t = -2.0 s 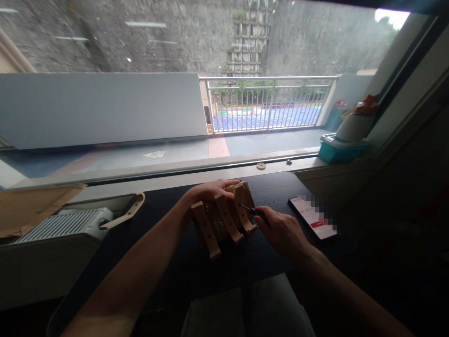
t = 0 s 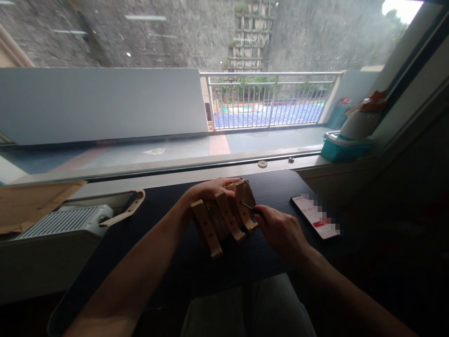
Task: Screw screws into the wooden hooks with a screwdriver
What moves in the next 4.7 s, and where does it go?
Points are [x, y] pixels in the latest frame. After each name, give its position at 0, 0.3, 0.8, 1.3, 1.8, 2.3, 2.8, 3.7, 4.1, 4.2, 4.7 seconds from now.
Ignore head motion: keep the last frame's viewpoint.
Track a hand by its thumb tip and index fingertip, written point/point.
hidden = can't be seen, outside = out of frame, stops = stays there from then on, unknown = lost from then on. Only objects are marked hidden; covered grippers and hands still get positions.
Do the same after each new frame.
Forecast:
right hand: [259, 215]/[254, 210] [262, 217]/[255, 211] [259, 214]/[256, 209] [260, 216]/[254, 211] [268, 215]/[257, 212] [258, 213]/[255, 209] [259, 213]/[253, 209] [257, 212]/[256, 208] [269, 212]/[259, 213] stops

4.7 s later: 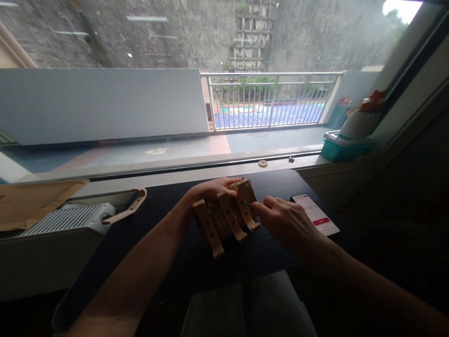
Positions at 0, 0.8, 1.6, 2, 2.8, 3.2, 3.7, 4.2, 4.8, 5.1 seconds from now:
black-handled screwdriver: [255, 206] [252, 207] [255, 207] [258, 207] [258, 207] [255, 209] [261, 207] [254, 207] [263, 210] [255, 211]

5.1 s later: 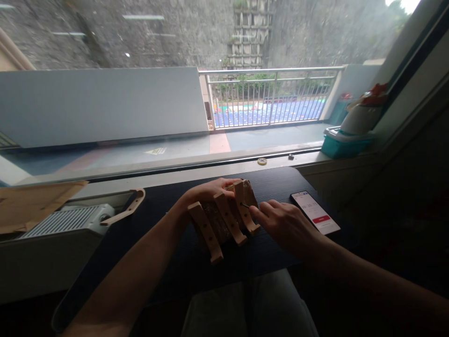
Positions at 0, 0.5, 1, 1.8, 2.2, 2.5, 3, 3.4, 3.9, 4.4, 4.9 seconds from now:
taped block with three wooden hooks: [224, 218] [222, 219] [225, 224] [231, 235] [229, 243] [230, 242] [231, 241] [233, 240] [234, 231] stops
black-handled screwdriver: [253, 210] [259, 208] [266, 233] [279, 227] [248, 242] [242, 239] [234, 238] [227, 239] [232, 222] stops
left hand: [242, 198]/[251, 186] [237, 197]/[246, 188] [227, 169]/[231, 170] [218, 249]/[225, 244] [213, 238]/[205, 212] [208, 234]/[205, 213] [215, 247]/[221, 234] [220, 251]/[225, 249] [230, 239]/[233, 239] [231, 240]/[233, 243] [231, 238]/[231, 245]
right hand: [268, 216]/[257, 216] [263, 208]/[257, 209] [271, 239]/[263, 230] [283, 228]/[281, 223] [250, 247]/[237, 248] [245, 243]/[240, 250] [243, 232]/[239, 242] [227, 237]/[225, 248] [236, 220]/[235, 227] [234, 221]/[240, 221] [237, 217]/[237, 225]

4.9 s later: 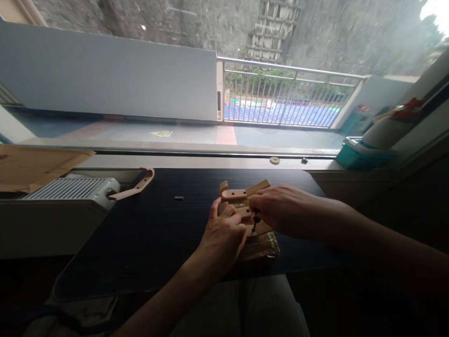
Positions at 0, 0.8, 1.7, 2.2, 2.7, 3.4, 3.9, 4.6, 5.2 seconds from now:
black-handled screwdriver: [257, 218] [255, 219] [258, 219] [257, 220] [260, 218] [262, 216] [260, 216] [259, 215] [282, 219]
left hand: [247, 234]/[245, 240] [247, 234]/[248, 238] [248, 234]/[246, 239] [247, 233]/[247, 237] [248, 234]/[247, 238] [248, 234]/[246, 238] [248, 233]/[245, 237] [247, 233]/[245, 238] [234, 185]/[230, 172]
right hand: [262, 213]/[260, 221] [253, 212]/[253, 217] [254, 213]/[265, 218] [257, 213]/[258, 221] [260, 218]/[265, 225] [261, 216]/[267, 220] [259, 211]/[266, 218] [260, 210]/[263, 217] [288, 212]/[283, 215]

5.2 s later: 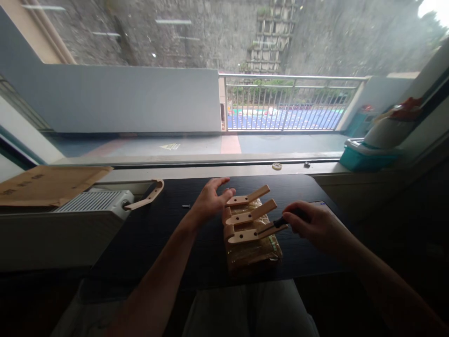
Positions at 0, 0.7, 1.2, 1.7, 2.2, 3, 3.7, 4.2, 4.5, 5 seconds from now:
taped block with three wooden hooks: [250, 229] [253, 222] [246, 198] [250, 201] [245, 195] [244, 194] [246, 199] stops
black-handled screwdriver: [281, 222] [269, 191] [282, 212] [274, 219] [279, 220] [271, 205] [270, 207] [274, 211] [270, 207] [269, 206]
left hand: [235, 191]/[231, 180] [248, 205]/[247, 199] [231, 203]/[218, 176] [265, 200]/[265, 175] [252, 187]/[255, 175] [252, 185]/[254, 177] [255, 195]/[258, 177] [258, 197]/[259, 179] stops
right hand: [285, 214]/[282, 218] [275, 186]/[271, 187] [286, 214]/[285, 210] [274, 221]/[274, 217] [282, 229]/[279, 215] [273, 207]/[269, 197] [281, 217]/[268, 204] [278, 216]/[271, 203] [276, 214]/[270, 203] [277, 213]/[267, 202]

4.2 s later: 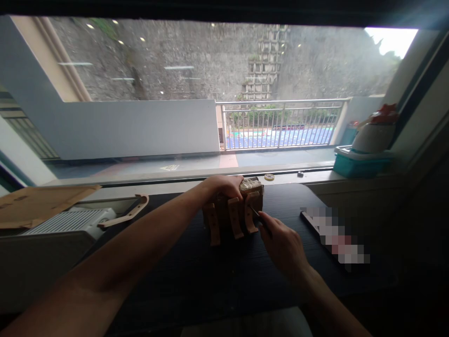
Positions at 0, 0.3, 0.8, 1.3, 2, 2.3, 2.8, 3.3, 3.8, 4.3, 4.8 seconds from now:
right hand: [266, 226]/[259, 212] [265, 224]/[258, 213] [265, 223]/[254, 211] [259, 216]/[254, 210] [257, 212]/[253, 209] [267, 220]/[262, 212] [270, 226]/[263, 213] [265, 225]/[258, 213] [267, 225]/[259, 213] [273, 227]/[259, 213] [269, 225]/[262, 212]

